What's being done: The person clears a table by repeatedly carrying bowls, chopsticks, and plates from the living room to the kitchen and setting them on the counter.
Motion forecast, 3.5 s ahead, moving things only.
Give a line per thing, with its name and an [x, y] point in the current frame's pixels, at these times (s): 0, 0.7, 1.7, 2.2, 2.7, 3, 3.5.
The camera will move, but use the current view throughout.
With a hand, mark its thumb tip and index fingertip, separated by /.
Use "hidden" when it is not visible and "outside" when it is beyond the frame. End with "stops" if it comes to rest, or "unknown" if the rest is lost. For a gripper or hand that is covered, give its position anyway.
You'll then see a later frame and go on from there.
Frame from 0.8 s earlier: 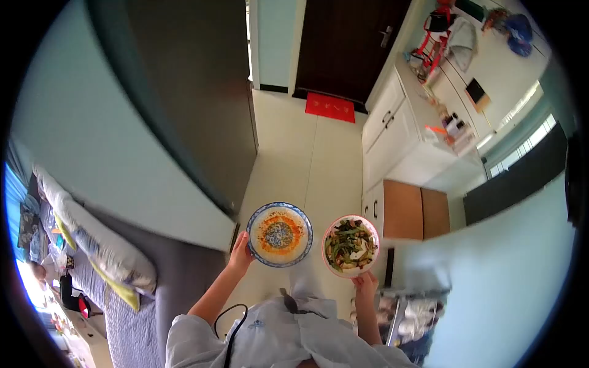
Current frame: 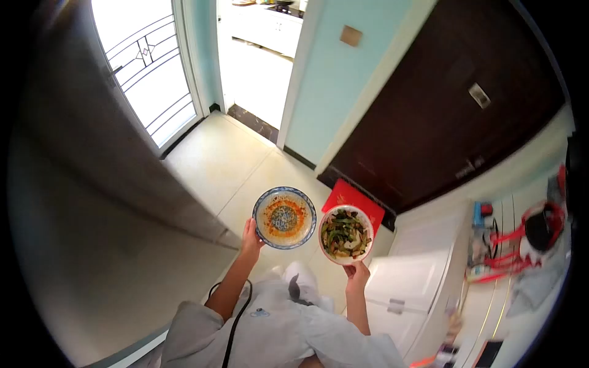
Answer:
blue-rimmed bowl with orange sauce residue: [284, 218] [224, 83] [241, 9] outside stops
pink bowl of stir-fried vegetables: [346, 235] [247, 62] [258, 2] outside outside stops
left hand: [254, 222]/[258, 219] [207, 87]/[209, 91] [233, 10]/[233, 12] outside stops
right hand: [355, 263]/[353, 262] [258, 67]/[257, 68] [264, 3]/[264, 3] outside outside outside outside/[237, 0]

